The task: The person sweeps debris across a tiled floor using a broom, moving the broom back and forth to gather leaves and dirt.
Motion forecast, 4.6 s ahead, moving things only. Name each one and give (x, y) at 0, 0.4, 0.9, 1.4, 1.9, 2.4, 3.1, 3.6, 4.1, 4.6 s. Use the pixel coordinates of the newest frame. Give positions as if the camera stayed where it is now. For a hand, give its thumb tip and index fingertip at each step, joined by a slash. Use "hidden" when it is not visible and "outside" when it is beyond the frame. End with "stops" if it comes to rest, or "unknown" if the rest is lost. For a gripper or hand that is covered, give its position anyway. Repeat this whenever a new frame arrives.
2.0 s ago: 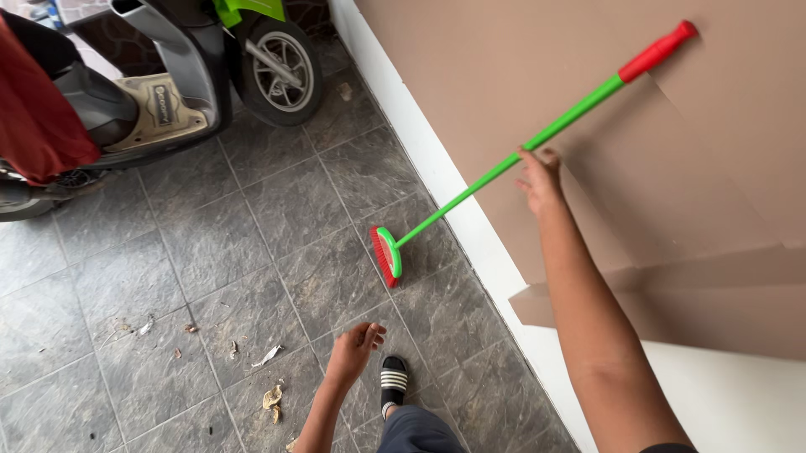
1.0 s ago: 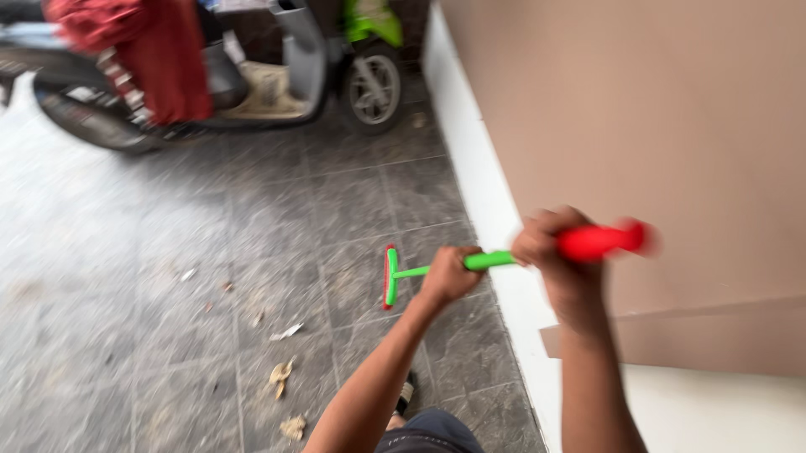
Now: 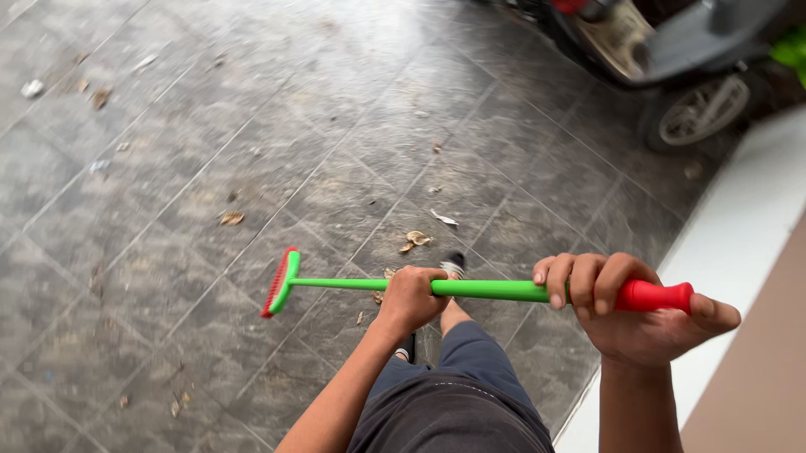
green and red broom: (447, 288) (418, 293) (308, 345) (248, 434) outside outside outside outside outside outside
left hand: (457, 276)/(448, 288) (419, 276)/(414, 290) (317, 315)/(321, 340) (255, 392)/(274, 411) outside outside outside outside outside outside
right hand: (715, 290)/(613, 316) (594, 229)/(548, 266) (396, 226)/(388, 261) (230, 318)/(256, 342) outside outside outside outside outside outside

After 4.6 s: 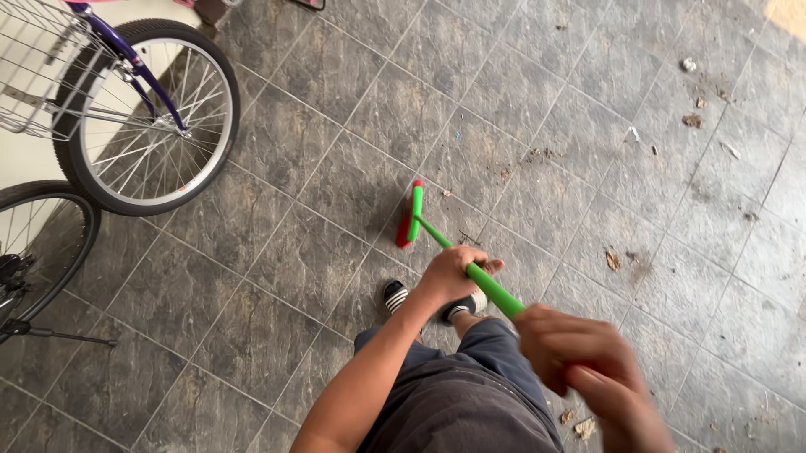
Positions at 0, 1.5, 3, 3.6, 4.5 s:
green and red broom: (476, 273) (460, 310) (489, 329) (430, 353) outside
left hand: (504, 266)/(473, 276) (479, 298)/(466, 305) (491, 345)/(484, 339) (427, 349)/(412, 343) outside
right hand: (583, 373)/(577, 384) (528, 392)/(521, 406) (526, 431)/(508, 452) outside outside

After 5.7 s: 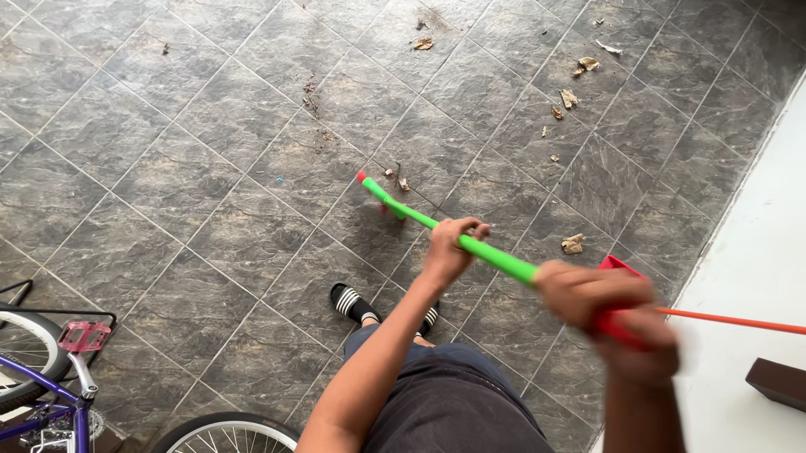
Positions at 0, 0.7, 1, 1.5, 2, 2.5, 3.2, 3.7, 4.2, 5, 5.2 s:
green and red broom: (470, 244) (463, 248) (478, 261) (340, 292) (387, 263) (437, 231) (411, 209) (444, 245) (401, 210) (411, 230) (409, 221)
left hand: (490, 227)/(482, 229) (476, 230)/(473, 233) (496, 255)/(487, 253) (355, 278)/(348, 280) (413, 253)/(410, 252) (465, 224)/(452, 233) (437, 203)/(432, 210) (472, 247)/(454, 268) (427, 205)/(411, 216) (437, 226)/(418, 237) (437, 219)/(418, 226)
right hand: (628, 315)/(598, 333) (534, 339)/(542, 334) (696, 357)/(644, 367) (459, 246)/(437, 274) (466, 294)/(470, 318) (650, 275)/(565, 300) (430, 287)/(437, 290) (604, 244)/(567, 279) (428, 285)/(437, 288) (450, 290)/(455, 298) (437, 308)/(445, 306)

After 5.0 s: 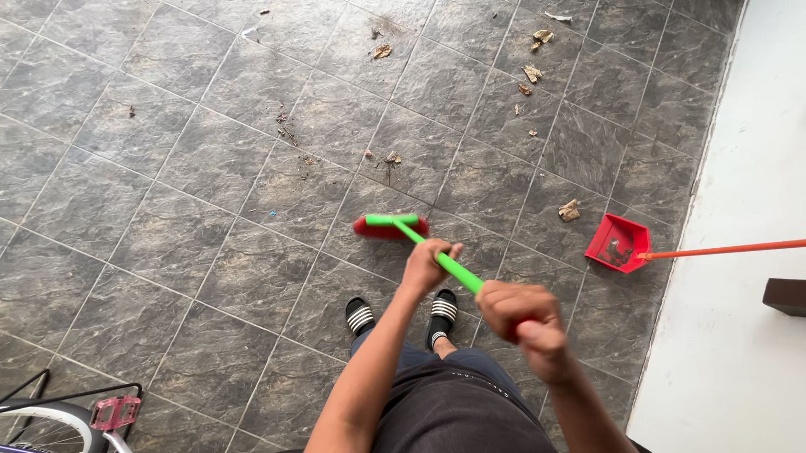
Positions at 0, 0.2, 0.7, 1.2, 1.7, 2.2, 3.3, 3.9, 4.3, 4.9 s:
green and red broom: (446, 262) (441, 253) (425, 296) (332, 325) (359, 291) (305, 327) (331, 287) (216, 350) (248, 301) (242, 290)
left hand: (462, 246)/(444, 260) (460, 239)/(441, 250) (441, 292)/(433, 287) (349, 300)/(346, 299) (393, 260)/(394, 260) (340, 305)/(335, 296) (378, 262)/(375, 261) (251, 329)/(250, 331) (297, 278)/(298, 275) (306, 265)/(308, 270)
right hand: (522, 330)/(522, 332) (513, 350)/(515, 342) (658, 245)/(606, 294) (409, 280)/(409, 316) (383, 388)/(401, 391) (424, 248)/(415, 296) (444, 364)/(460, 364) (253, 285)/(257, 319) (264, 296)/(287, 321) (292, 304)/(312, 337)

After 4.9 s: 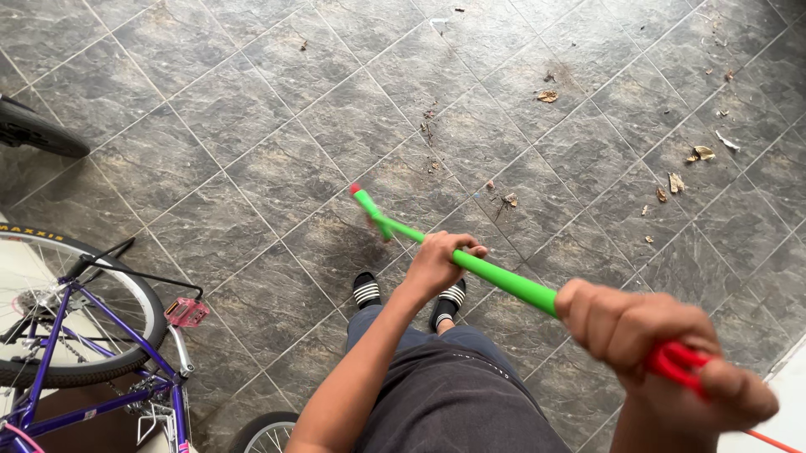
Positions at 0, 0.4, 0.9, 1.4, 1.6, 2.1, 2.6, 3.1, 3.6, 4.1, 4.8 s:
green and red broom: (463, 259) (379, 269) (456, 259) (441, 258) (374, 253) (397, 232) (460, 227) (397, 263) (477, 250) (512, 266) (436, 274)
left hand: (487, 252)/(476, 255) (393, 258)/(388, 260) (475, 251)/(474, 250) (464, 255)/(454, 257) (389, 252)/(382, 252) (414, 231)/(413, 224) (484, 226)/(475, 225) (411, 253)/(404, 258) (490, 240)/(489, 242) (522, 257)/(511, 262) (435, 269)/(439, 268)
right hand: (719, 362)/(647, 379) (510, 237)/(494, 276) (527, 324)/(535, 345) (720, 287)/(635, 322) (532, 223)/(501, 260) (464, 275)/(476, 293) (565, 361)/(565, 361) (553, 227)/(528, 263) (581, 308)/(579, 328) outside/(760, 376) (578, 245)/(561, 294)

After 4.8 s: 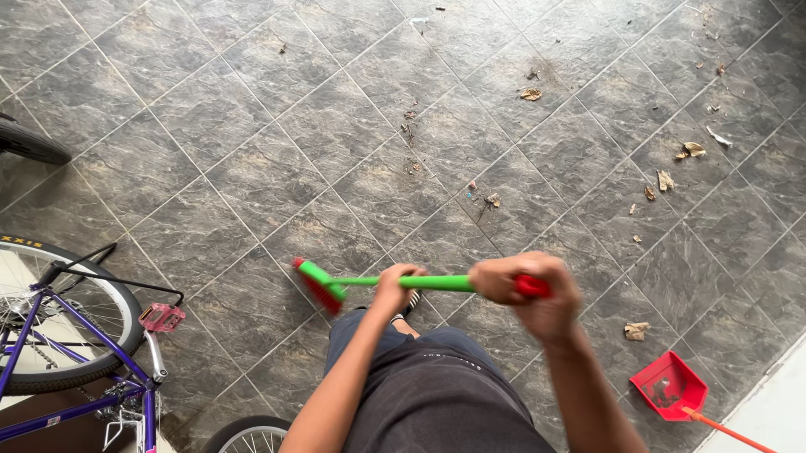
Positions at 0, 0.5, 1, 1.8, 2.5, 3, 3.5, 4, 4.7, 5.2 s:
green and red broom: (412, 282) (473, 254) (403, 265) (463, 245) (477, 260) (515, 265) (480, 263) (445, 263) (372, 240) (373, 236)
left hand: (419, 276)/(423, 274) (488, 242)/(488, 247) (411, 271)/(412, 261) (485, 246)/(483, 244) (491, 258)/(485, 263) (533, 266)/(516, 270) (496, 260)/(485, 265) (468, 267)/(462, 265) (403, 236)/(407, 235) (417, 243)/(411, 243)
right hand: (541, 253)/(526, 304) (579, 354)/(573, 358) (636, 262)/(573, 298) (507, 334)/(508, 349) (617, 340)/(588, 355) (712, 421)/(660, 421) (544, 357)/(541, 364) (761, 364)/(654, 375) (415, 286)/(415, 315) (530, 346)/(492, 364)

